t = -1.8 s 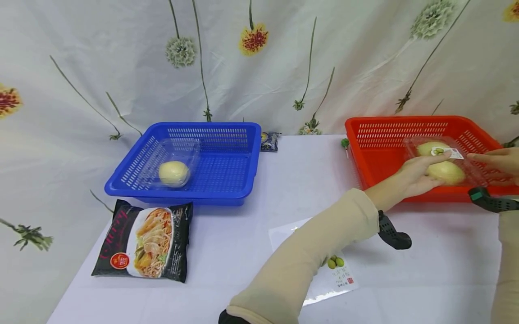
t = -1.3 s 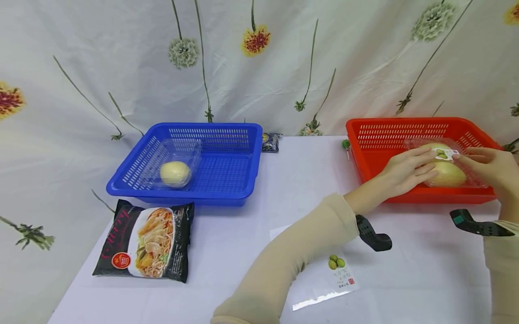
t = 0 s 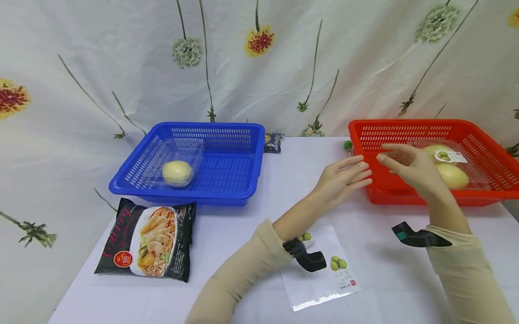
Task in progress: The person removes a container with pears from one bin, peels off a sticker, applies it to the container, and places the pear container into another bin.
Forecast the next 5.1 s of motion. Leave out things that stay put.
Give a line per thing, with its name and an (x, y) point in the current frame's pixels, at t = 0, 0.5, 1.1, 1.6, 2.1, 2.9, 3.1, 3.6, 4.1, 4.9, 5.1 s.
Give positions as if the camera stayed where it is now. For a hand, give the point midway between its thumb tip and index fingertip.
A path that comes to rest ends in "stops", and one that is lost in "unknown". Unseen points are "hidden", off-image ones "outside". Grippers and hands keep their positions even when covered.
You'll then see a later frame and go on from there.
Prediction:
left hand: (353, 160) (329, 164) (289, 165) (244, 160) (198, 167) (158, 161) (147, 157) (137, 159) (142, 161) stops
right hand: (370, 152) (338, 150) (308, 150) (281, 148) (255, 149) (202, 161) (194, 164) (190, 164) (183, 167) (173, 166) (171, 168)

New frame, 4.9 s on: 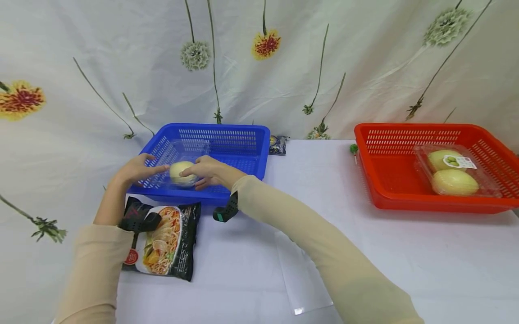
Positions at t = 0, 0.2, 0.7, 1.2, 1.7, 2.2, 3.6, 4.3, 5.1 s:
clear container with one pear: (182, 165) (183, 165) (184, 164) (191, 161) (198, 154) (209, 151) (250, 149) (278, 149) (301, 155)
left hand: (152, 161) (152, 163) (154, 167) (157, 161) (163, 156) (170, 153) (216, 150) (244, 153) (272, 162)
right hand: (179, 166) (178, 168) (190, 159) (191, 161) (202, 155) (216, 152) (262, 147) (291, 152) (314, 158)

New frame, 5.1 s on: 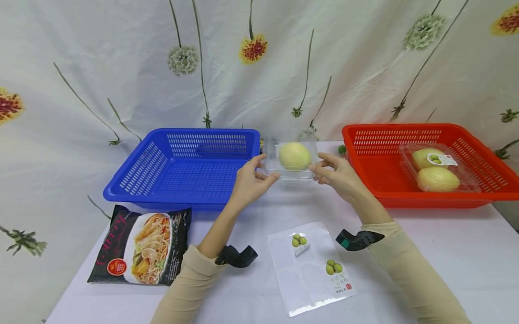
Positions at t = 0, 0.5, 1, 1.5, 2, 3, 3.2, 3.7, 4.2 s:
clear container with one pear: (291, 157) (296, 164) (300, 169) (299, 171) (298, 171) (299, 171) (297, 172) (298, 173) (300, 177)
left hand: (262, 165) (272, 172) (275, 177) (274, 181) (270, 184) (269, 189) (265, 186) (263, 178) (264, 172)
right hand: (304, 160) (308, 168) (311, 175) (309, 180) (314, 164) (305, 150) (309, 152) (319, 165) (317, 184)

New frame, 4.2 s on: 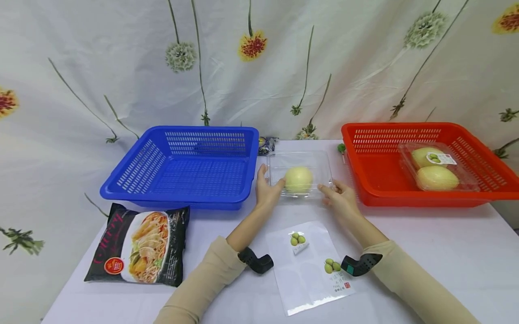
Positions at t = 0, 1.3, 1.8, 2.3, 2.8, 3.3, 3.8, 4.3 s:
glossy sticker backing sheet: (309, 266) (309, 266) (309, 266) (309, 266) (309, 266) (310, 265) (310, 259) (308, 253)
left hand: (263, 171) (272, 174) (288, 206) (280, 229) (282, 234) (280, 237) (284, 230) (287, 222)
right hand: (316, 183) (315, 193) (312, 205) (309, 211) (306, 213) (307, 215) (312, 214) (307, 212)

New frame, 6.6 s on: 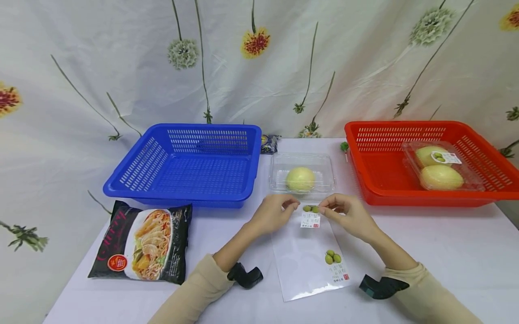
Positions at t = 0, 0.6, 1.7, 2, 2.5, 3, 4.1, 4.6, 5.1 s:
pear label sticker: (311, 216) (311, 186) (304, 167) stops
left hand: (288, 204) (290, 186) (288, 169) (288, 172) (289, 173) (288, 174) (289, 173) (289, 172) (289, 167)
right hand: (309, 211) (310, 182) (298, 170) stops

